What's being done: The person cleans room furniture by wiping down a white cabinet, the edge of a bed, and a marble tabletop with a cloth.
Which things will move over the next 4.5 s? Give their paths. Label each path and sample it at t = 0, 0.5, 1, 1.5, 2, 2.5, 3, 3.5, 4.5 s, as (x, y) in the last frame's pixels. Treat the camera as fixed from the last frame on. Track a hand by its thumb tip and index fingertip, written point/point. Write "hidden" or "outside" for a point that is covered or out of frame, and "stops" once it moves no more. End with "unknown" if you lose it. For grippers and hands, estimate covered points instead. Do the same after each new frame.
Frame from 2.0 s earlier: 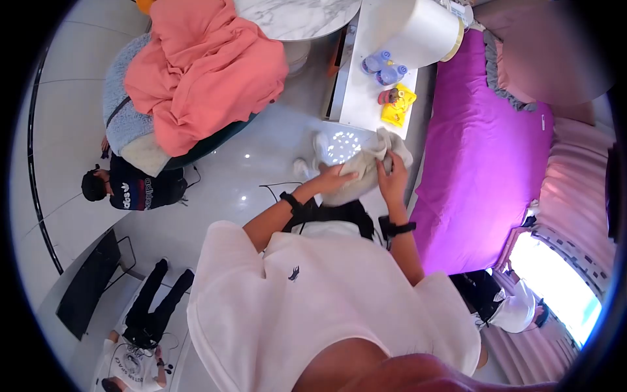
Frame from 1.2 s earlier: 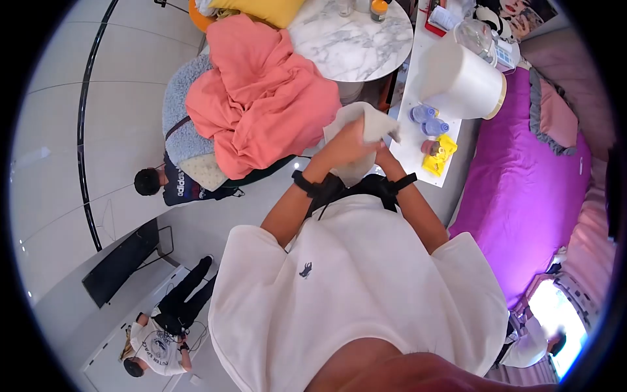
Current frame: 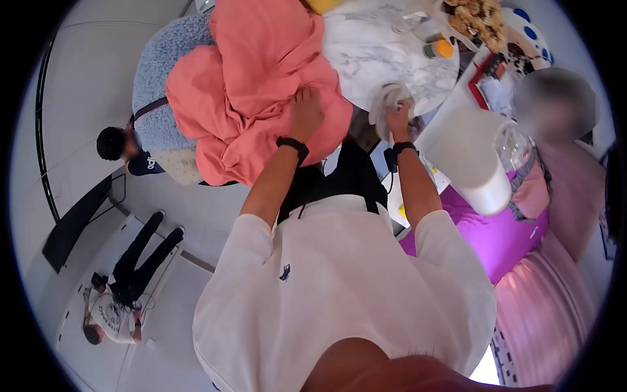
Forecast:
off-white cleaning cloth: (390, 106) (382, 77) (366, 72) (345, 38) (375, 85) (359, 59) (361, 49) (357, 71) (359, 90)
coral pink blanket: (257, 93) (259, 91) (257, 99) (255, 107) (255, 98) (255, 95) (255, 101) (254, 113) (251, 111)
left hand: (323, 109)/(317, 90) (345, 83)/(337, 59) (321, 79)/(308, 69) (319, 85)/(306, 70) (328, 60)/(308, 64) (327, 65)/(299, 68) (328, 66)/(301, 70) (329, 68)/(300, 70) (330, 69)/(306, 70)
right hand: (388, 106)/(398, 101) (377, 92)/(377, 71) (353, 89)/(355, 65) (336, 28)/(339, 13) (366, 90)/(377, 80) (349, 68)/(363, 52) (355, 43)/(378, 44) (350, 84)/(362, 66) (363, 94)/(362, 84)

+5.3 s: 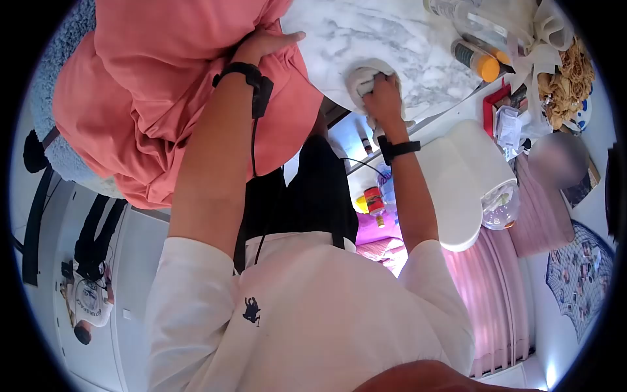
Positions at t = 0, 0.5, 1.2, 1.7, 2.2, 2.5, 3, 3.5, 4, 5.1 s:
off-white cleaning cloth: (368, 82) (335, 34) (346, 86) (363, 41) (372, 101) (356, 83) (310, 28) (430, 80) (386, 80) (364, 111)
coral pink blanket: (181, 93) (186, 90) (181, 93) (182, 87) (183, 86) (180, 87) (182, 85) (178, 75) (175, 66) (175, 114)
left hand: (302, 40)/(259, 27) (307, 40)/(270, 31) (304, 38)/(258, 25) (304, 37)/(263, 35) (304, 36)/(257, 26) (306, 41)/(263, 33) (291, 47)/(265, 30) (301, 38)/(260, 27) (301, 38)/(260, 27) (325, 90)/(300, 56)
right hand: (370, 92)/(373, 76) (342, 40)/(347, 20) (350, 99)/(358, 79) (366, 47)/(376, 29) (376, 106)/(382, 87) (355, 92)/(363, 75) (316, 38)/(319, 19) (428, 86)/(436, 78) (381, 90)/(395, 78) (366, 121)/(371, 105)

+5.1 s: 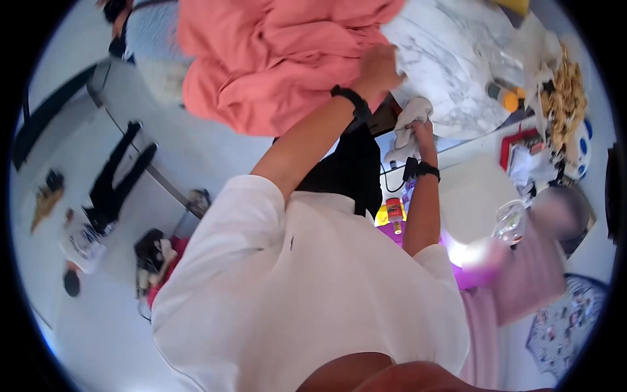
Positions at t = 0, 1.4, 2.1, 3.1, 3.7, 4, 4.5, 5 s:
off-white cleaning cloth: (411, 120) (195, 99) (210, 108) (183, 98) (192, 106) (163, 91) (197, 100) (172, 85)
cream patterned blanket: hidden (158, 80) (174, 71) (164, 82) (184, 68) (175, 66) (166, 59) (164, 83)
left hand: (402, 77)/(393, 49) (205, 98)/(197, 90) (220, 115)/(212, 104) (192, 96)/(185, 93) (198, 108)/(192, 103) (176, 96)/(164, 88) (211, 111)/(208, 100) (186, 98)/(181, 84)
right hand: (412, 127)/(417, 117) (156, 94)/(150, 83) (170, 85)/(167, 68) (163, 90)/(157, 73) (181, 68)/(174, 62) (181, 64)/(176, 57) (176, 64)/(169, 63) (161, 110)/(161, 103)

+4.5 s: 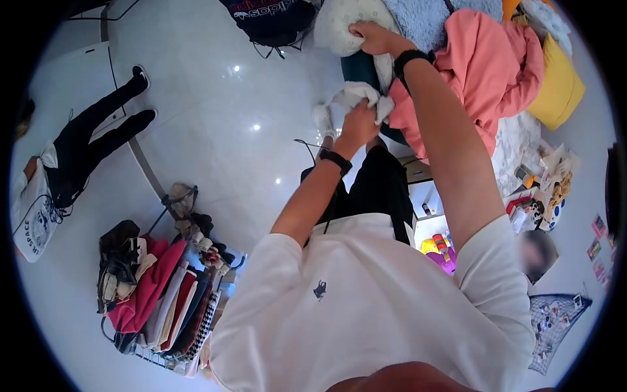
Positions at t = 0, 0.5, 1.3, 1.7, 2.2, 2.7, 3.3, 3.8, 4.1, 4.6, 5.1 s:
off-white cleaning cloth: (360, 98) (358, 65) (357, 120) (363, 145) (325, 120) (361, 143) (330, 93) (351, 105) (341, 123) (345, 143) (359, 139)
cream patterned blanket: (351, 26) (348, 54) (348, 54) (348, 54) (348, 54) (348, 54) (348, 54) (348, 54) (348, 54) (351, 67) (325, 57)
left hand: (378, 122)/(376, 108) (369, 92)/(374, 74) (374, 145)/(382, 130) (372, 138)/(380, 120) (317, 126)/(334, 100) (362, 141)/(371, 122) (328, 91)/(333, 71) (317, 80)/(335, 79) (315, 64)/(313, 70) (344, 79)/(334, 58) (346, 97)/(354, 75)
right hand: (365, 43)/(357, 35) (358, 90)/(363, 81) (315, 167)/(318, 161) (354, 170)/(351, 170) (429, 184)/(437, 159) (393, 167)/(406, 144) (332, 115)/(349, 87) (340, 110)/(350, 86) (346, 131)/(352, 117) (348, 142)/(361, 116) (357, 163)/(365, 146)

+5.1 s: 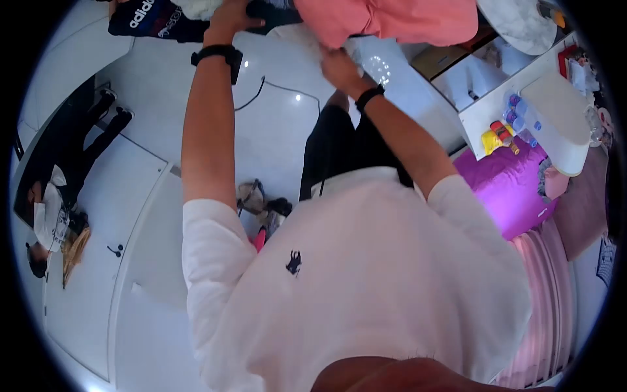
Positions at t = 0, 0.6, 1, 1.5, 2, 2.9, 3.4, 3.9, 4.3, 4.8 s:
off-white cleaning cloth: (309, 41) (402, 65) (337, 48) (341, 35) (456, 69) (528, 35) (524, 19) outside (513, 18) outside
coral pink blanket: (390, 20) (390, 20) (371, 11) (370, 1) outside outside outside outside outside outside
cream patterned blanket: (204, 8) outside stops
left hand: (254, 16)/outside (271, 29)/(256, 11) (335, 11)/(326, 1) outside (379, 30)/(366, 12) (479, 5)/outside outside (470, 3)/outside outside unknown
right hand: (327, 65)/(320, 43) (392, 71)/(390, 48) (344, 55)/(334, 35) (324, 60)/(313, 36) (467, 71)/(484, 56) (511, 19)/(522, 23) (514, 16)/(518, 12) outside (515, 9)/(519, 21) outside

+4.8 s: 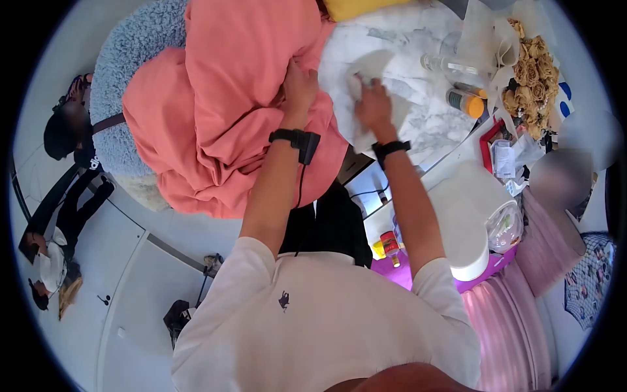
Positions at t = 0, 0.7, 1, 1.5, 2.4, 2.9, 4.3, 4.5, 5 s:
off-white cleaning cloth: (366, 83) (359, 52) (387, 115) (390, 135) (381, 136) (412, 156) (361, 129) (399, 143) (371, 129)
coral pink blanket: (237, 110) (238, 105) (242, 105) (245, 92) (238, 94) (238, 94) (245, 91) (243, 90) (234, 114)
left hand: (311, 70)/(298, 53) (325, 82)/(305, 50) (328, 85)/(307, 51) (342, 100)/(310, 56) (338, 115)/(322, 61) (338, 117)/(322, 62) (343, 103)/(320, 61) (345, 104)/(320, 62) (335, 116)/(328, 82)
right hand: (359, 101)/(360, 76) (343, 51)/(351, 29) (371, 119)/(384, 108) (365, 140)/(384, 127) (343, 145)/(375, 135) (400, 144)/(412, 151) (342, 139)/(350, 120) (397, 139)/(406, 136) (353, 141)/(367, 134)

